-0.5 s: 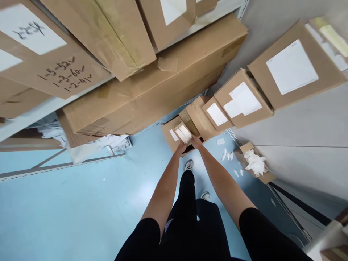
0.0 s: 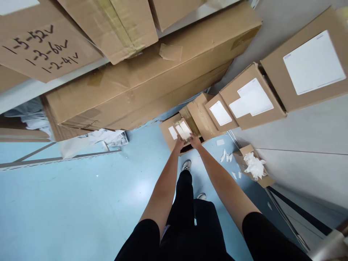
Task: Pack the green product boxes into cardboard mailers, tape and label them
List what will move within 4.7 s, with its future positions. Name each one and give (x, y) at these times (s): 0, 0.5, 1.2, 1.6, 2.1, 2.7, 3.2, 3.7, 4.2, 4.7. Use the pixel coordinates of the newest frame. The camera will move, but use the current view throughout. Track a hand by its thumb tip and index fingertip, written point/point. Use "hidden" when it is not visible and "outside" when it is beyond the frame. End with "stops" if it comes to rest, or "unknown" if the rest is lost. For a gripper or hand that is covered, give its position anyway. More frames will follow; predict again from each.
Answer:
right hand: (189, 139)/(187, 133) (190, 139)/(190, 130) (271, 147)/(279, 134) outside outside outside outside outside outside unknown

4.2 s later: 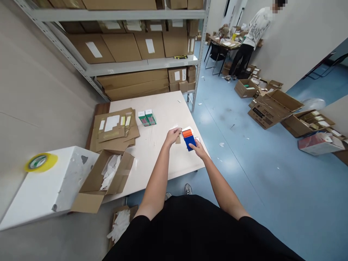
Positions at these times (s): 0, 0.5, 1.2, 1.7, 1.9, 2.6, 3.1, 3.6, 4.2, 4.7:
orange and blue tape dispenser: (189, 139) (185, 137) (152, 135) (73, 159) (55, 177) (48, 193) (34, 197) stops
left hand: (182, 129)/(183, 130) (180, 125)/(180, 127) (90, 138)/(73, 124) outside outside outside (96, 136)/(97, 131) (144, 124)/(144, 119) (143, 118)/(144, 115) (151, 118)/(153, 115)
right hand: (189, 144)/(189, 141) (187, 143)/(186, 139) (148, 141)/(151, 138) (64, 171)/(68, 167) (47, 189)/(47, 186) (31, 192)/(30, 186) (117, 130)/(120, 125) (158, 120)/(158, 116) (149, 115)/(153, 112) (153, 116)/(158, 112)

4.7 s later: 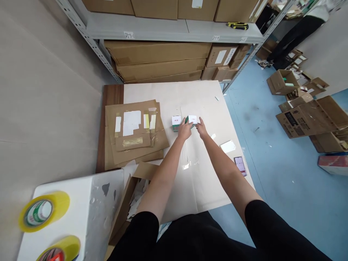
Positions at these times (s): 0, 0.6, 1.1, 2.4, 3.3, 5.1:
green product box with white lid: (192, 121) (197, 150) (194, 184) (195, 185) (193, 184) (196, 190)
left hand: (192, 129)/(194, 123) (196, 151)/(199, 146) (192, 191)/(195, 186) (196, 191)/(196, 187) (189, 177)/(182, 171) (197, 194)/(191, 178)
right hand: (195, 125)/(198, 117) (202, 150)/(201, 141) (201, 189)/(196, 179) (201, 195)/(197, 182) (198, 191)/(196, 181) (202, 200)/(206, 187)

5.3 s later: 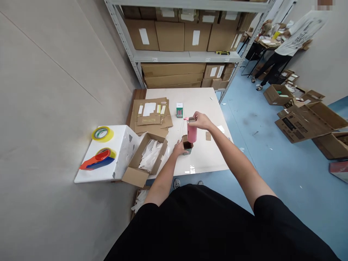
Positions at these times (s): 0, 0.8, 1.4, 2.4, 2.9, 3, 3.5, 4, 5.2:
pink tumbler: (192, 130) (188, 120) (191, 121) (192, 122) (189, 123) (190, 123) (189, 121) (190, 122) (190, 132)
left hand: (188, 153)/(183, 138) (192, 115)/(174, 99) (196, 116)/(173, 97) (197, 117)/(174, 99) unknown
right hand: (190, 124)/(194, 119) (190, 132)/(190, 111) (191, 134)/(199, 112) (191, 136)/(203, 114) (190, 136)/(201, 114) (190, 135)/(200, 114) (188, 135)/(200, 114) (188, 134)/(198, 115) (186, 141)/(194, 127)

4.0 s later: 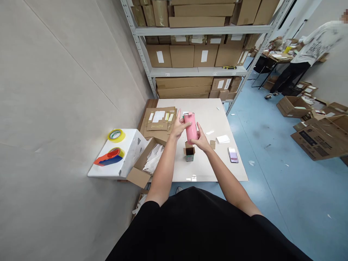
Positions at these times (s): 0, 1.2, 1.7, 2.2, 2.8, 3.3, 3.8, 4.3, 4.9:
pink tumbler: (191, 128) (192, 138) (189, 146) (189, 153) (189, 153) hidden hidden hidden hidden
left hand: (193, 121)/(180, 108) (193, 133)/(189, 129) (191, 145)/(187, 137) (190, 155)/(190, 150) (187, 152)/(186, 148) (186, 155)/(188, 150) stops
right hand: (188, 139)/(199, 122) (188, 146)/(196, 133) (194, 149)/(196, 147) unknown

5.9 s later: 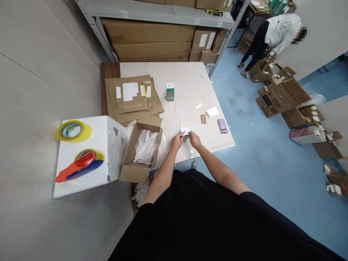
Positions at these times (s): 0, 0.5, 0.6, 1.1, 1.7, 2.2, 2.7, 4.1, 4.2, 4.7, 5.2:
orange and blue tape dispenser: (82, 165) (82, 165) (82, 165) (82, 165) (82, 165) (82, 165) (82, 165) (86, 170) (88, 168) (106, 149) (192, 123)
green product box with white lid: (185, 134) (185, 134) (185, 134) (184, 133) (184, 133) (184, 134) (175, 122) (176, 126) stops
left hand: (184, 136)/(185, 131) (183, 134)/(180, 129) (182, 134)/(180, 129) (182, 134)/(181, 130) (182, 134)/(181, 130) (182, 136)/(180, 130) (173, 121)/(171, 118) (70, 208)/(47, 204) (59, 220)/(34, 218) (46, 199)/(23, 198) (162, 123)/(157, 117)
right hand: (188, 135)/(187, 135) (189, 133)/(190, 133) (189, 133)/(190, 133) (187, 136)/(187, 133) (187, 135)/(187, 133) (187, 135)/(188, 133) (177, 120)/(177, 120) (96, 168)/(88, 167) (95, 170)/(91, 169) (116, 155)/(115, 153) (192, 129)/(192, 129)

